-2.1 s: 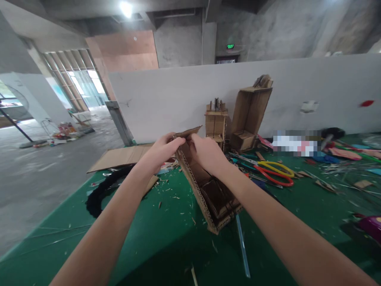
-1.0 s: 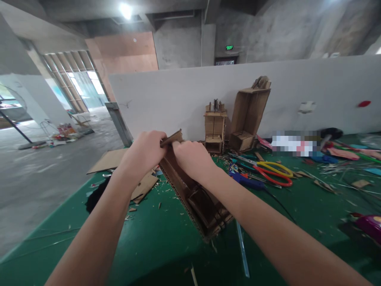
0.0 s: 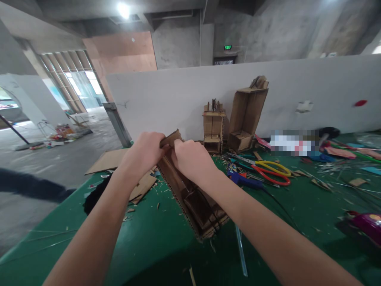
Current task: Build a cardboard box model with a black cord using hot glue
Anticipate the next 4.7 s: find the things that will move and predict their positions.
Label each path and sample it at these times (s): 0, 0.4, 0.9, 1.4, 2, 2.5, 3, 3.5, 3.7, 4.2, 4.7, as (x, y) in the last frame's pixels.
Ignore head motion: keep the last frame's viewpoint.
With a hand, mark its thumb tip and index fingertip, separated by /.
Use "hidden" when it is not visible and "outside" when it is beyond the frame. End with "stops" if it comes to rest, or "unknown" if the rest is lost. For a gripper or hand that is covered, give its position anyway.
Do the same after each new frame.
open cardboard box model: (191, 189) (192, 189) (192, 190) (192, 190) (192, 190) (192, 190) (192, 191) (192, 191) (193, 191) (204, 176) (203, 163)
left hand: (166, 147)/(161, 152) (170, 146)/(162, 152) (170, 146)/(162, 152) (171, 145)/(162, 151) (169, 145)/(162, 151) (167, 147)/(161, 151) (168, 147)/(162, 151) (167, 147)/(162, 152) (169, 145)/(165, 151) (175, 139)/(179, 138) (193, 146)/(192, 138)
right hand: (177, 150)/(178, 152) (178, 148)/(178, 147) (180, 146)/(180, 147) (179, 147)/(181, 149) (179, 147)/(181, 148) (178, 147)/(180, 148) (178, 147)/(180, 148) (179, 146)/(179, 147) (181, 147)/(179, 145) (187, 142)/(186, 143) (195, 146)/(194, 145)

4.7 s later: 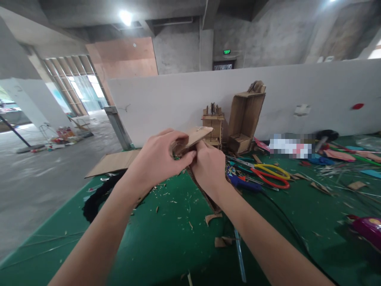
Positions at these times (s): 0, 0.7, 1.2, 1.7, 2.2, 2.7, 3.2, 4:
open cardboard box model: (201, 167) (200, 157) (197, 159) (194, 182) stops
left hand: (191, 150)/(191, 143) (190, 158)/(190, 145) (183, 158)/(187, 139) (165, 154)/(169, 152) (167, 148)/(164, 153) stops
right hand: (194, 150)/(192, 149) (192, 159)/(186, 153) (189, 153)/(181, 150) (176, 157)/(172, 156) (176, 153)/(176, 156) stops

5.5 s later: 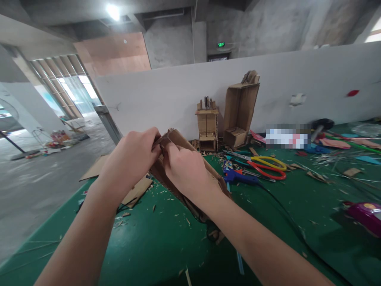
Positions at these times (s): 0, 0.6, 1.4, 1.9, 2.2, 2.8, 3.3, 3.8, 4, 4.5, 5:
thin black cord: (186, 200) (187, 200) (187, 201) (183, 197) (183, 196) (183, 196) (182, 197) (183, 196) (182, 196) (182, 195) (181, 193)
left hand: (158, 145)/(156, 148) (158, 144)/(158, 147) (161, 145)/(161, 146) (159, 144)/(159, 148) (161, 142)/(161, 146) (161, 143)/(162, 143) (162, 143)/(163, 144) (161, 143)/(161, 145) stops

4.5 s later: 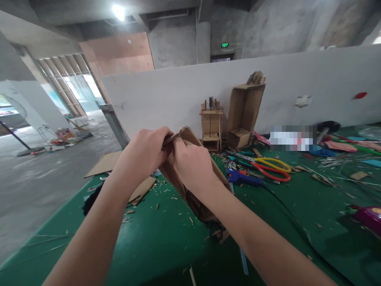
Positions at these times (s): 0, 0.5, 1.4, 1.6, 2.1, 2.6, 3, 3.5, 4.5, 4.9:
thin black cord: (188, 194) (186, 192) (185, 188) (183, 185) (186, 190) (187, 190) (185, 189) stops

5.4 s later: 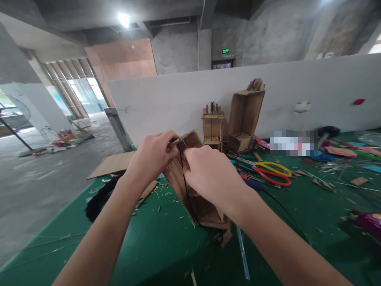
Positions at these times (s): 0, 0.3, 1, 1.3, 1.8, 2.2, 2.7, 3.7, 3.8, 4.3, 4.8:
thin black cord: (185, 184) (184, 183) (185, 182) (187, 192) (187, 191) (188, 191) (188, 192) (187, 191) (187, 191) (187, 192) (192, 194)
left hand: (172, 145)/(177, 146) (170, 147)/(178, 143) (172, 147)/(177, 144) (170, 147)/(179, 141) (172, 147)/(178, 141) (172, 148)/(180, 137) (174, 146)/(179, 143) (173, 147)/(180, 142) (173, 146)/(180, 142) stops
right hand: (194, 166)/(191, 171) (197, 157)/(195, 163) (189, 152)/(187, 153) (187, 154)/(182, 153) (185, 153)/(183, 155) (185, 152)/(182, 155) (185, 154)/(183, 156) (186, 154)/(182, 153) stops

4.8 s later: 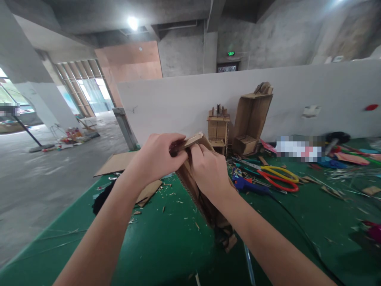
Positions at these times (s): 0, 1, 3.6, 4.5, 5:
open cardboard box model: (204, 184) (200, 187) (209, 159) (207, 170) (203, 169)
thin black cord: (199, 195) (201, 201) (166, 165) (192, 190) (212, 159)
left hand: (182, 151)/(189, 146) (176, 149)/(174, 155) (138, 132)/(145, 119) (182, 128)/(184, 123) (183, 134)/(192, 137)
right hand: (195, 154)/(191, 152) (189, 163)/(186, 166) (197, 157)/(192, 125) (204, 143)/(192, 130) (229, 114)/(230, 118)

